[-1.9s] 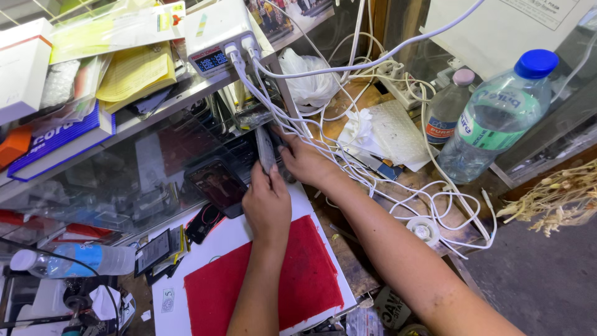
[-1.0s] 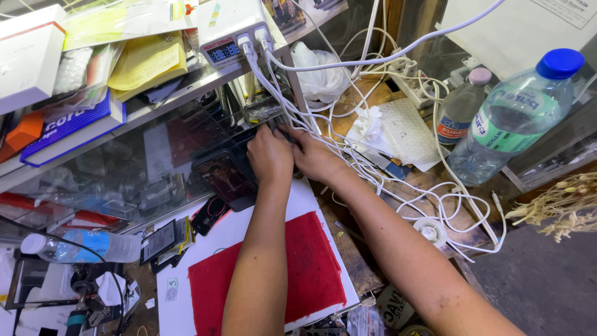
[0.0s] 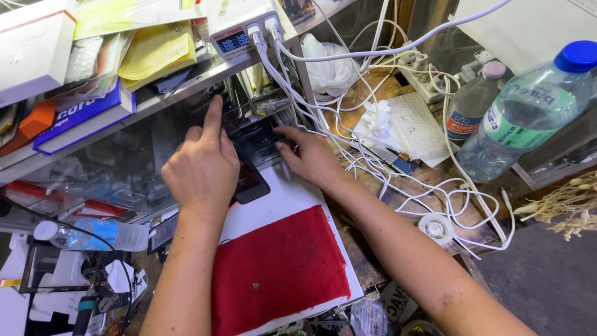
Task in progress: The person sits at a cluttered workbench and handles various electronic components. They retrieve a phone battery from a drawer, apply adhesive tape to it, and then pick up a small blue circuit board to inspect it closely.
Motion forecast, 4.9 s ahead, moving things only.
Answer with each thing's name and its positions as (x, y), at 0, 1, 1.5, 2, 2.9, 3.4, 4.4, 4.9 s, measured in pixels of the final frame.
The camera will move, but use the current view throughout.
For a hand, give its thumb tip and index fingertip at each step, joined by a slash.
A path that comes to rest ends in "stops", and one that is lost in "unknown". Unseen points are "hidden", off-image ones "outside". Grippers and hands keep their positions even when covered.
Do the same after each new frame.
black smartphone: (247, 181) (247, 181) (247, 181) (247, 181) (247, 181) (247, 181) (225, 187) (230, 183)
sliding glass cabinet door: (126, 168) (102, 181) (106, 184) (111, 182) (113, 182) (113, 182) (82, 197) (67, 197)
left hand: (223, 132)/(218, 95) (200, 144)/(187, 113) (222, 119)/(207, 102) (205, 120)/(214, 110) (244, 120)/(243, 110) (243, 115)/(240, 109) (180, 162)/(185, 125) (148, 170)/(136, 150)
right hand: (279, 147)/(276, 130) (271, 159)/(269, 144) (271, 159)/(270, 147) (270, 159)/(269, 147) (273, 156)/(273, 143) (275, 158)/(275, 146) (246, 178)/(242, 175) (253, 175)/(249, 173)

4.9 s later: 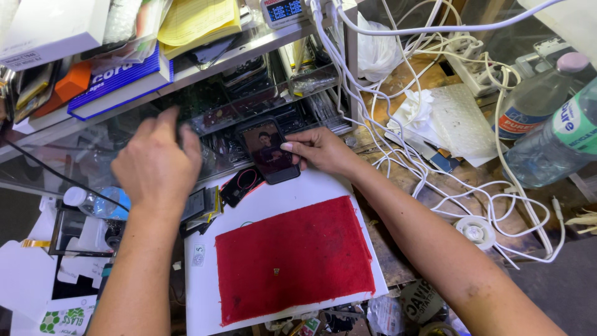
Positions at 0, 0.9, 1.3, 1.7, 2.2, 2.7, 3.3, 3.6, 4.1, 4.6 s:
black smartphone: (269, 151) (274, 149) (275, 149) (276, 147) (272, 152) (256, 158) (270, 151) (275, 146) stops
left hand: (186, 129)/(175, 107) (223, 127)/(223, 114) (218, 113)/(221, 104) (217, 100)/(216, 98) (201, 165)/(197, 147) (198, 170)/(195, 161) (205, 105)/(212, 102) (218, 95)/(220, 74) (206, 78)/(200, 65) (204, 80)/(199, 68)

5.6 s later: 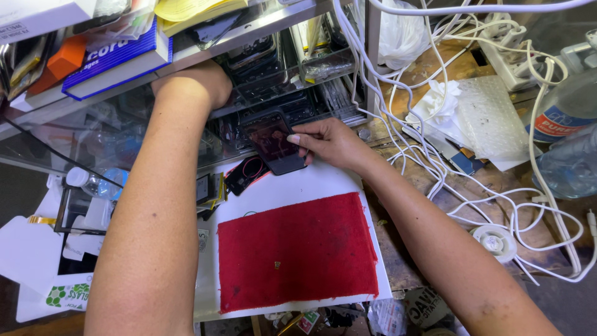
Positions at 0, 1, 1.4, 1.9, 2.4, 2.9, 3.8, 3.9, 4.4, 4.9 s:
sliding glass cabinet door: (103, 137) (103, 137) (103, 137) (103, 137) (138, 132) (227, 96) (270, 83) stops
left hand: (215, 77)/(206, 64) (214, 93)/(211, 83) (165, 148)/(159, 144) (204, 149)/(208, 134) (155, 159)/(121, 166) (190, 160)/(160, 158) outside/(36, 187) outside/(43, 178) outside/(23, 138) outside/(12, 151)

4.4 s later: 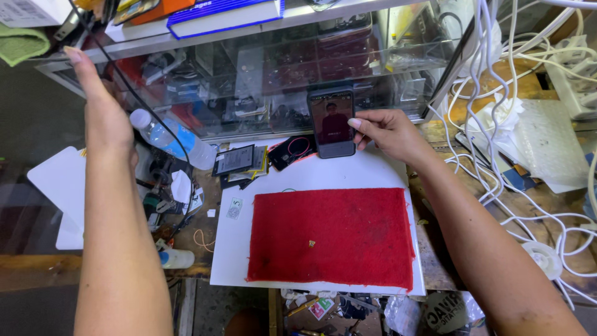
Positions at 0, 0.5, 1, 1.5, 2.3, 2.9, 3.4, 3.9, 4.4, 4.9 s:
flat black phone battery: (234, 160) (234, 160) (234, 160) (234, 160) (234, 160) (234, 160) (252, 161) (264, 151) (247, 160) (367, 194)
sliding glass cabinet door: (166, 95) (166, 95) (166, 95) (189, 91) (334, 73) stops
left hand: (72, 61)/(119, 58) (66, 67)/(107, 66) (111, 72)/(125, 87) (154, 87)/(143, 85) (238, 158)/(238, 133) (229, 170)/(246, 140) (241, 160)/(249, 145) (222, 172)/(236, 138) (221, 167)/(220, 149) (332, 206)/(332, 202)
right hand: (355, 123)/(348, 122) (355, 122)/(348, 121) (356, 123)/(350, 122) (356, 124)/(349, 122) (359, 123)/(352, 121) (379, 98)/(370, 113) (388, 93)/(373, 111) (390, 92)/(374, 110) (396, 92)/(382, 110) (350, 205)/(347, 203)

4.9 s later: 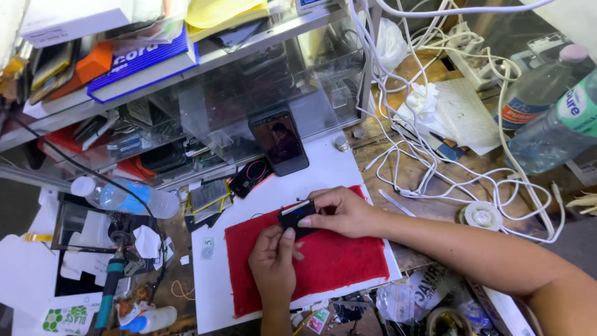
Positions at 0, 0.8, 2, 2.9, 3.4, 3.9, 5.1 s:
flat black phone battery: (298, 218) (330, 291) outside outside outside outside outside
left hand: (290, 231)/(290, 226) (308, 270)/(311, 262) outside outside outside outside outside
right hand: (304, 226)/(301, 224) (354, 287)/(330, 273) outside (340, 333)/(351, 335) (339, 335)/outside outside (336, 332)/outside

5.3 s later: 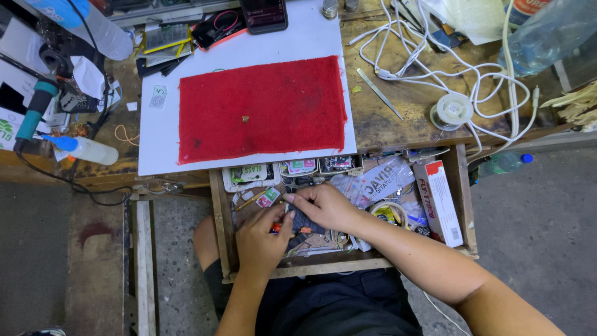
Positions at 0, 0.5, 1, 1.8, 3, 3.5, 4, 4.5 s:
left hand: (289, 215)/(283, 208) (284, 212)/(284, 210) (280, 223)/(282, 222) (279, 222)/(277, 217) (282, 217)/(277, 218) (280, 221)/(277, 216) (280, 217)/(277, 218) (267, 212)/(266, 212)

